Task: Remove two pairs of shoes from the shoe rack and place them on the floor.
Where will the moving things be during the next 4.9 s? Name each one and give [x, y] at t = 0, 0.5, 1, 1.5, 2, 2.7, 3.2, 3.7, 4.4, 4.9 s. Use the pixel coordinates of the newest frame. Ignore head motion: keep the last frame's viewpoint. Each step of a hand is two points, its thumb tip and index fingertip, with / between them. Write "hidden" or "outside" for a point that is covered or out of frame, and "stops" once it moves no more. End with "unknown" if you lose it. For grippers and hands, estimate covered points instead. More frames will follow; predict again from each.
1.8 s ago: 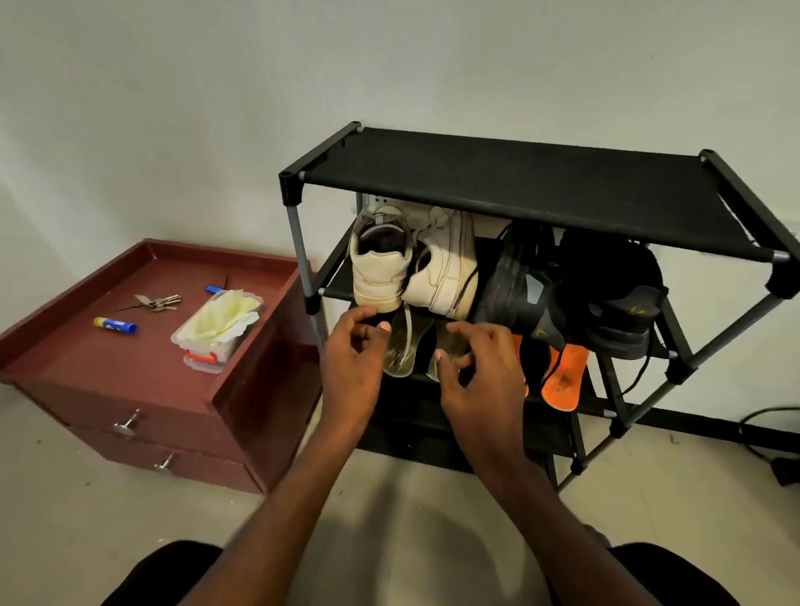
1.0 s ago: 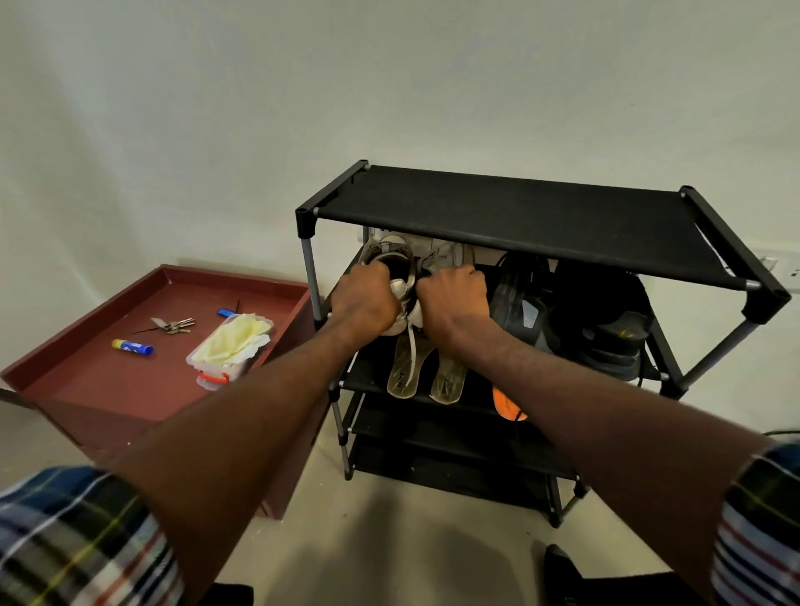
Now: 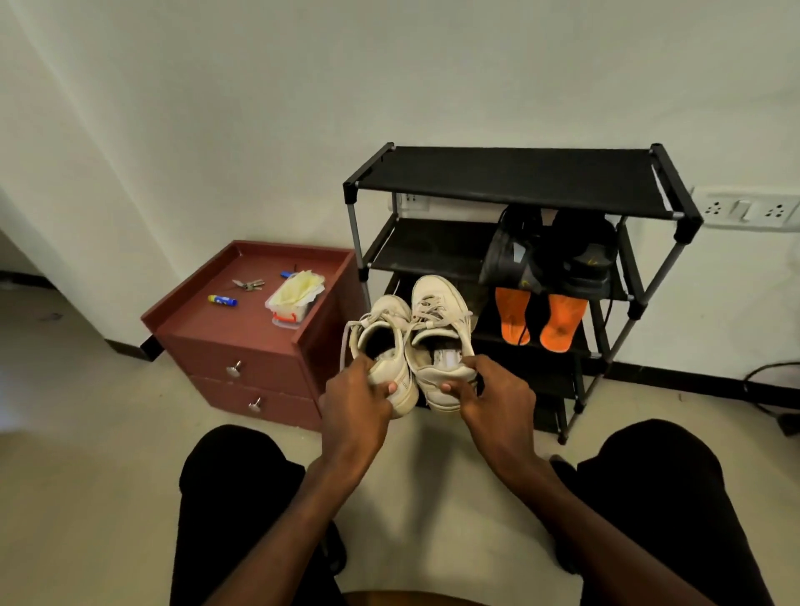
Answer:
white sneaker: [385, 350] [395, 411] [387, 429] [383, 449] [384, 435] [381, 460] stops
white sneaker: [439, 340] [437, 413] [421, 430] [418, 452] [417, 449] [408, 457] stops
black sneaker: [512, 250] [512, 250] [512, 250] [512, 250] [512, 250] [512, 250] [515, 235] [505, 231] [467, 292] [438, 410]
black sneaker: [579, 254] [579, 254] [579, 254] [579, 254] [579, 254] [579, 254] [583, 242] [579, 237] [528, 305] [496, 417]
left hand: [387, 384]/[378, 378] [401, 433]/[387, 426] [392, 453]/[388, 451] [380, 494]/[379, 487] [391, 457]/[387, 454] [487, 276]/[491, 264] [525, 278]/[537, 251] [513, 267]/[516, 239] [470, 362]/[463, 346] [454, 473]/[442, 457]
right hand: [445, 380]/[458, 368] [437, 439]/[452, 430] [422, 462]/[431, 452] [423, 489]/[431, 479] [428, 457]/[432, 447] [537, 285]/[533, 276] [567, 263]/[595, 247] [569, 257]/[594, 245] [509, 368]/[533, 362] [490, 471]/[504, 462]

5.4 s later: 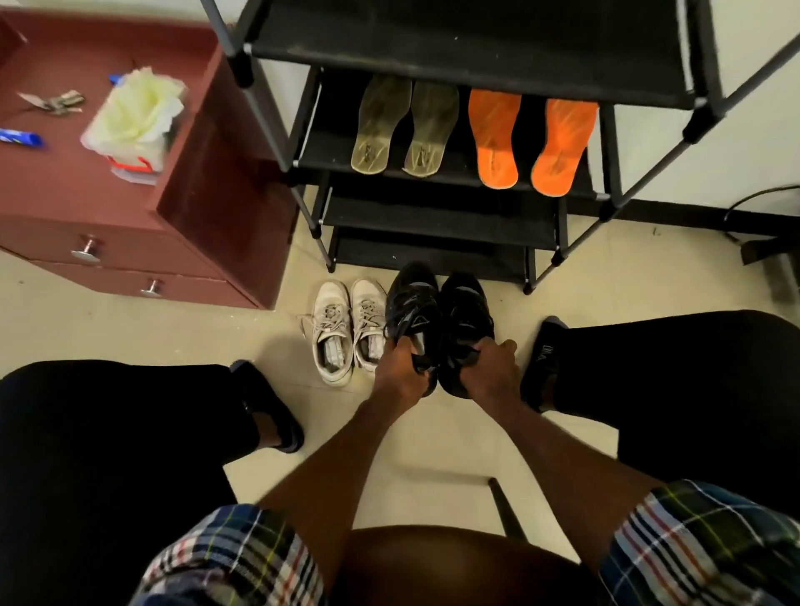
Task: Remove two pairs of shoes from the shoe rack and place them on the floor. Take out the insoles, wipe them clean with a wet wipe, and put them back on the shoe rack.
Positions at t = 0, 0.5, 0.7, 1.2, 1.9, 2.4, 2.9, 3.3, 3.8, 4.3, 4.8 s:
black sneaker: [414, 319] [412, 325] [394, 320] [390, 319] [387, 327] stops
black sneaker: [465, 325] [454, 320] [436, 314] [432, 316] [431, 327] stops
olive green insole: [380, 124] [380, 124] [380, 124] [380, 124] [380, 124] [380, 124] [380, 131] [378, 160] [381, 182] [356, 195] [346, 208]
left hand: [424, 369]/[411, 354] [432, 372]/[417, 360] [412, 376]/[395, 365] [407, 381]/[397, 374] [400, 228]/[408, 228] [356, 161]/[359, 176] [362, 176]/[363, 173] [359, 214]/[351, 203] [360, 245]/[351, 231] [311, 195]/[335, 217] [310, 183]/[361, 193]
right hand: [467, 363]/[478, 353] [458, 371]/[456, 361] [440, 370]/[435, 362] [426, 368]/[439, 353] [449, 248]/[444, 251] [421, 164]/[418, 170] [405, 155]/[403, 161] [411, 155]/[413, 170] [394, 195]/[399, 197] [373, 206]/[375, 208] [364, 215]/[367, 214]

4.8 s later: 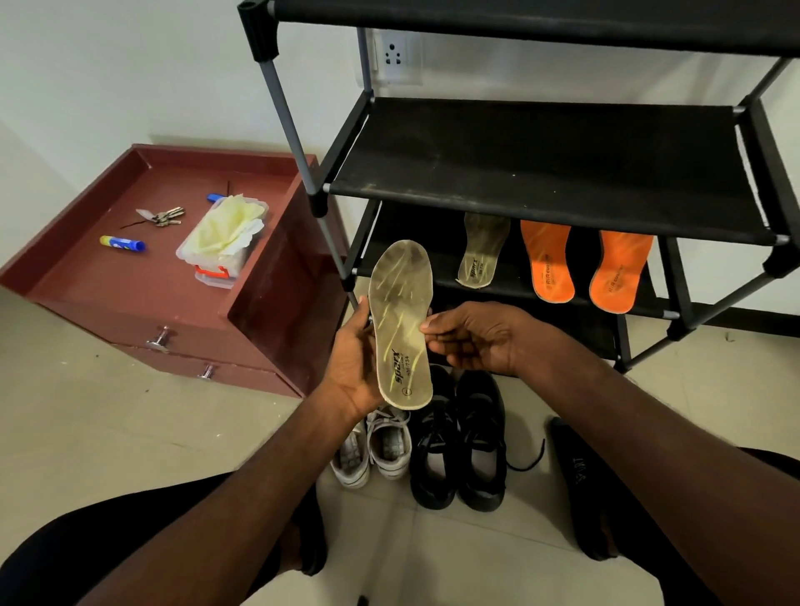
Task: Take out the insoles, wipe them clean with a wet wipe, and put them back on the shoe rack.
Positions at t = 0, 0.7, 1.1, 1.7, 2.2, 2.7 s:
olive green insole: [401, 324] [362, 327] [232, 305] [130, 255] [124, 266] [129, 266]
white wet wipe: [225, 227] [225, 227] [225, 227] [225, 227] [202, 234] [186, 192]
left hand: [370, 300]/[417, 310] [321, 294]/[382, 310] [186, 275]/[257, 274] [79, 248]/[137, 225] [68, 256]/[130, 234] [66, 255]/[135, 234]
right hand: [420, 333]/[422, 330] [443, 299]/[446, 313] [375, 296]/[376, 301] [261, 251]/[256, 255] [213, 243]/[212, 230] [205, 175]/[196, 178]

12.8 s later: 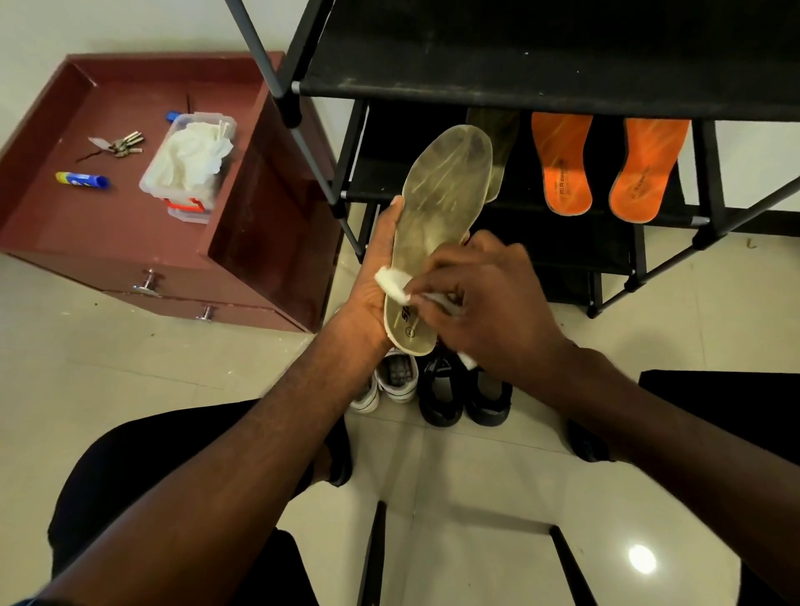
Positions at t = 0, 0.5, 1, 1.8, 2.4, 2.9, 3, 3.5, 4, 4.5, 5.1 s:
olive green insole: [438, 231] [445, 234] [432, 233] [429, 234] [438, 231] [437, 229] [444, 230] [455, 238] [462, 231] [450, 229] [466, 213]
white wet wipe: [400, 287] [408, 271] [468, 251] [488, 258] [434, 234] [414, 258] [448, 238] [462, 234] [424, 284] [450, 259] [488, 261]
left hand: [417, 236]/[445, 261] [424, 262]/[438, 257] [401, 192]/[450, 197] [404, 191]/[453, 201] [416, 195]/[469, 213] [420, 192]/[468, 215] [424, 191]/[472, 210] [439, 201]/[485, 219] [444, 200]/[487, 219] [428, 190]/[478, 209] [435, 200]/[485, 221]
right hand: [418, 295]/[411, 284] [417, 295]/[411, 285] [476, 218]/[450, 234] [496, 227]/[470, 229] [436, 249]/[424, 229] [430, 281]/[421, 267] [450, 255]/[443, 240] [453, 249]/[446, 227] [426, 285]/[423, 280] [444, 273]/[440, 266] [471, 233]/[476, 228]

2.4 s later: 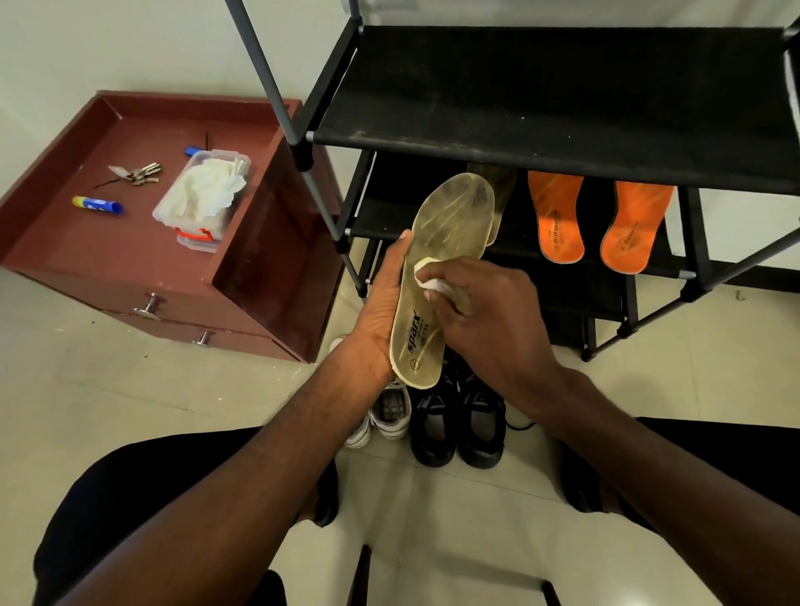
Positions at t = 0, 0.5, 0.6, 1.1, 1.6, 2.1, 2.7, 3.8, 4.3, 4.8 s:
olive green insole: [436, 275] [436, 273] [442, 274] [452, 282] [460, 276] [448, 273] [464, 260] [457, 261] [465, 267] [469, 272]
white wet wipe: [432, 279] [412, 300] [445, 283] [460, 280] [421, 326] [447, 303] [484, 306] [477, 286] [487, 271] [493, 271]
left hand: [417, 240]/[467, 259] [421, 238]/[466, 261] [425, 237]/[470, 256] [439, 247]/[482, 266] [444, 246]/[484, 266] [429, 236]/[475, 256] [435, 246]/[482, 267] [432, 244]/[479, 267] [443, 252]/[486, 276] [447, 252]/[490, 274]
right hand: [434, 293]/[424, 273] [427, 323]/[419, 309] [448, 299]/[441, 284] [450, 294]/[445, 272] [423, 326]/[420, 322] [441, 316]/[438, 308] [468, 279]/[473, 274] [464, 283]/[466, 270] [474, 281]/[472, 270] [485, 274]/[484, 262]

